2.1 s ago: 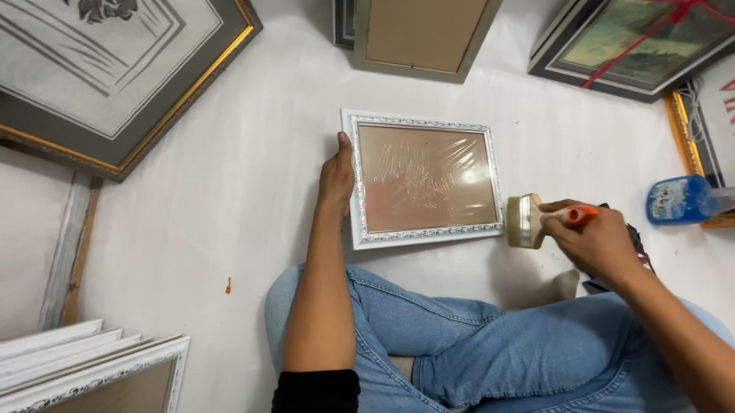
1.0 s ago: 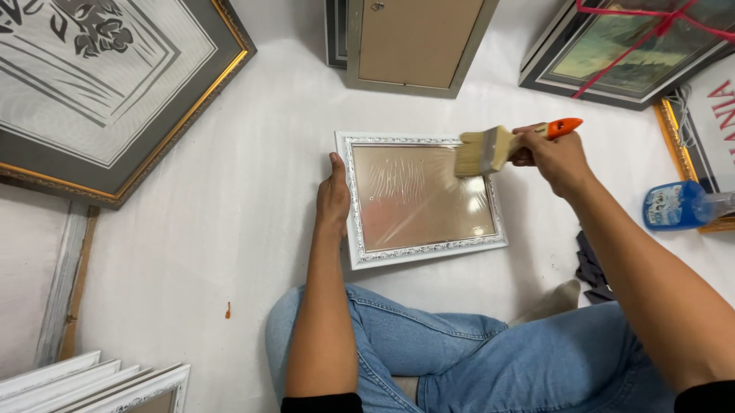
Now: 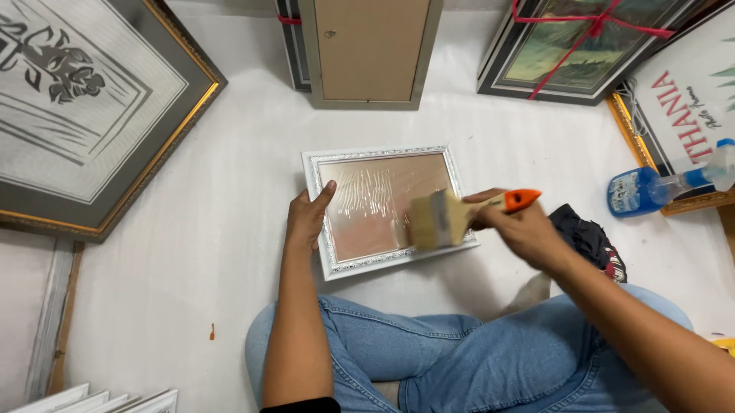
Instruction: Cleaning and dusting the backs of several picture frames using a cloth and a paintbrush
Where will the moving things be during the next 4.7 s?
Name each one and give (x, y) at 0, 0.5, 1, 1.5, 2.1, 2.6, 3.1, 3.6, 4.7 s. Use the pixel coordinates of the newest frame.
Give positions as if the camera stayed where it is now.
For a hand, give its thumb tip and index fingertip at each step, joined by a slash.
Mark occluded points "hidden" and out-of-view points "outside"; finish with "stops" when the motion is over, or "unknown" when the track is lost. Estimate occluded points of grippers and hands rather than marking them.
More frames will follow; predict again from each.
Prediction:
white ornate picture frame: (388, 210) (392, 216) (402, 238) (409, 249) (375, 5) outside outside outside (378, 36)
paintbrush with orange-tipped handle: (462, 215) (535, 210) (542, 202) stops
left hand: (336, 185)/(330, 196) (335, 187)/(331, 202) (359, 203)/(344, 213) (336, 192)/(346, 194) (279, 160)/(309, 154) (296, 155)/(333, 159) (307, 157)/(343, 163) (312, 158)/(343, 165) (339, 234)/(320, 209)
right hand: (476, 215)/(465, 198) (548, 189)/(551, 195) (427, 179)/(438, 142) (440, 199)/(441, 201) (449, 14)/(452, 14) (418, 18)/(425, 18) (415, 18)/(422, 18) (409, 2)/(419, 2) (366, 301)/(359, 262)

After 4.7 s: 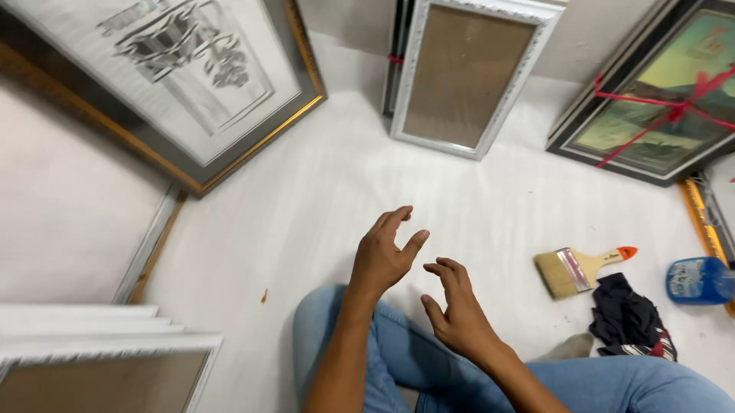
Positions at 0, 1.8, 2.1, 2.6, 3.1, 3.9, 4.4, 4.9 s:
white ornate picture frame: (103, 384) (158, 362) (453, 208) (456, 222) (462, 240) stops
paintbrush with orange-tipped handle: (581, 268) (581, 268) (581, 268) (581, 268) (581, 268) (600, 271) (419, 277) (564, 279)
left hand: (424, 234)/(410, 211) outside (372, 180)/(357, 199) (388, 188)/(388, 198) (399, 213)/(388, 217) (397, 208)/(378, 208) (395, 213)/(378, 217) (399, 212)/(384, 216)
right hand: (426, 300)/(427, 266) (467, 278)/(458, 259) (594, 216)/(553, 209) (527, 228)/(525, 238) (534, 243)/(537, 252) (615, 276)/(624, 263) (419, 277)/(420, 260) (558, 275)/(565, 269)

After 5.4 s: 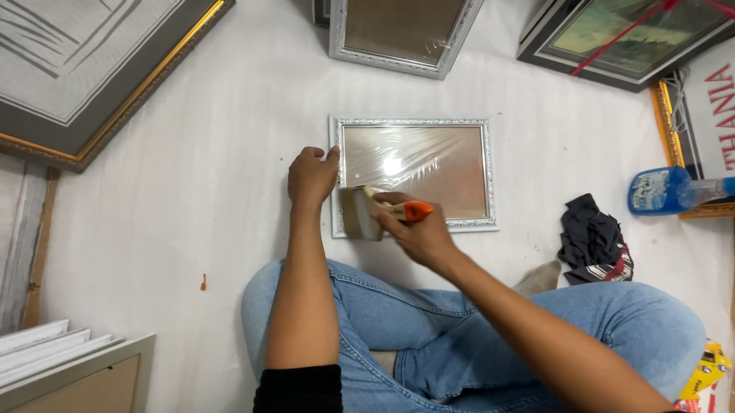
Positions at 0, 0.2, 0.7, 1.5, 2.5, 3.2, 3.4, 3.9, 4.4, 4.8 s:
paintbrush with orange-tipped handle: (378, 212) (475, 193) (364, 230) (425, 107) (530, 215) (458, 206) (535, 186) (388, 179) (441, 135) (428, 131)
left hand: (335, 151)/(320, 157) (331, 150)/(319, 155) (310, 132)/(294, 144) (322, 139)/(311, 146) (326, 143)/(316, 147) (322, 145)/(315, 147) (322, 144)/(316, 147) (319, 145)/(314, 146) (323, 148)/(317, 148) (322, 151)/(317, 149)
right hand: (374, 214)/(375, 194) (472, 192)/(474, 179) (354, 232)/(352, 220) (427, 84)/(440, 94) (532, 216)/(528, 206) (458, 200)/(458, 192) (534, 181)/(539, 178) (390, 173)/(389, 164) (443, 125)/(446, 117) (430, 117)/(435, 114)

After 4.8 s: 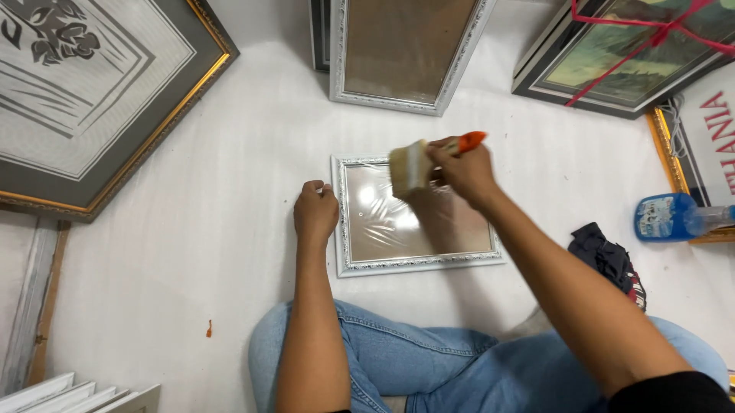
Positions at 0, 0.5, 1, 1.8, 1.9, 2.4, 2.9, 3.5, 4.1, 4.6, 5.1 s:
white ornate picture frame: (416, 213) (416, 213) (416, 213) (419, 210) (419, 210) (438, 186) (466, 168) (438, 190) (426, 197) stops
paintbrush with orange-tipped handle: (428, 162) (584, 218) (531, 223) (542, 226) (542, 226) (542, 226) (542, 226) (542, 226) (542, 226) (547, 213) (473, 202)
left hand: (327, 189)/(322, 187) (328, 186)/(317, 188) (328, 193)/(323, 205) (339, 194)/(331, 215) (342, 194)/(331, 212) (342, 175)/(341, 189) (339, 184)/(342, 180) (359, 206)/(343, 194) (356, 210)/(339, 207) (359, 207)/(340, 231) (365, 214)/(337, 221)
right hand: (430, 150)/(433, 146) (567, 186)/(564, 178) (528, 206)/(535, 180) (495, 198)/(492, 205) (495, 195)/(494, 203) (529, 167)/(520, 179) (595, 158)/(574, 159) (519, 189)/(515, 181) (503, 196)/(506, 189) (544, 199)/(550, 200) (483, 192)/(478, 191)

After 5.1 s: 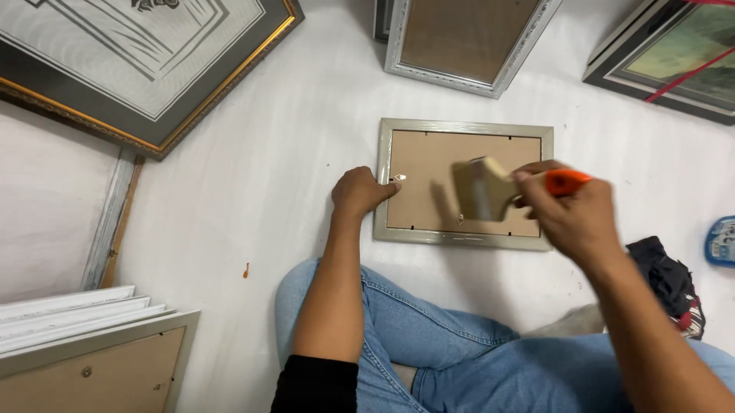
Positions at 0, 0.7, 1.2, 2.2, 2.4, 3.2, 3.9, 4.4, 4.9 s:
paintbrush with orange-tipped handle: (510, 188) (565, 196) (429, 123) (556, 206) (562, 245) (462, 160) (477, 147) (661, 222) (656, 165)
left hand: (398, 188)/(371, 192) (390, 179)/(373, 182) (383, 173)/(367, 174) (394, 184)/(375, 191) (392, 177)/(373, 190) (381, 166)/(369, 173) (394, 170)/(376, 173) (395, 171)/(376, 173) (393, 174)/(372, 181)
right hand: (522, 179)/(518, 178) (572, 190)/(575, 187) (430, 110)/(434, 109) (566, 234)/(558, 213) (580, 271)/(571, 250) (471, 149)/(472, 145) (500, 137)/(496, 141) (659, 177)/(670, 176) (634, 264)/(700, 233)

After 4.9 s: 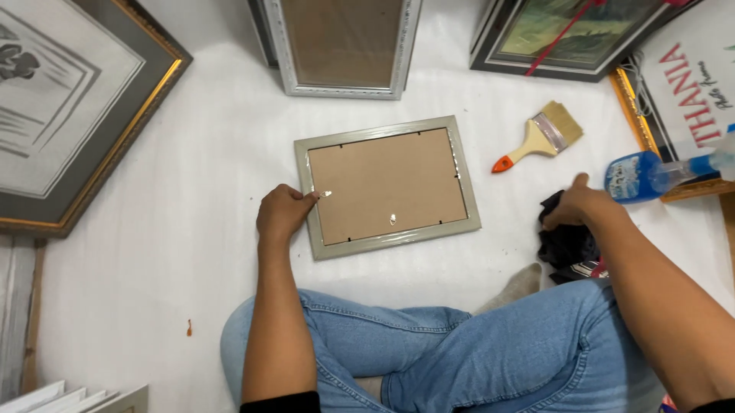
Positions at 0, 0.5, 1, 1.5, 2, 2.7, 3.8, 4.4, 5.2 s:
white ornate picture frame: (388, 186) (388, 186) (388, 186) (388, 186) (388, 186) (393, 187) (398, 162) (407, 163) (391, 193)
dark cloth with striped patch: (568, 241) (424, 193) (379, 174) (350, 162) (369, 142) (570, 201) stops
left hand: (317, 195)/(299, 206) (315, 207)/(299, 203) (318, 208)/(299, 203) (317, 209)/(300, 205) (318, 207)/(298, 203) (323, 203)/(309, 208) (315, 173)/(308, 171) (281, 169)/(289, 163) (326, 183)/(322, 185)
right hand: (546, 226)/(588, 186) (444, 170)/(445, 162) (386, 199)/(383, 169) (350, 196)/(340, 167) (386, 161)/(377, 146) (482, 184)/(482, 166) (496, 143)/(492, 148) (533, 122)/(497, 137) (473, 192)/(470, 179)

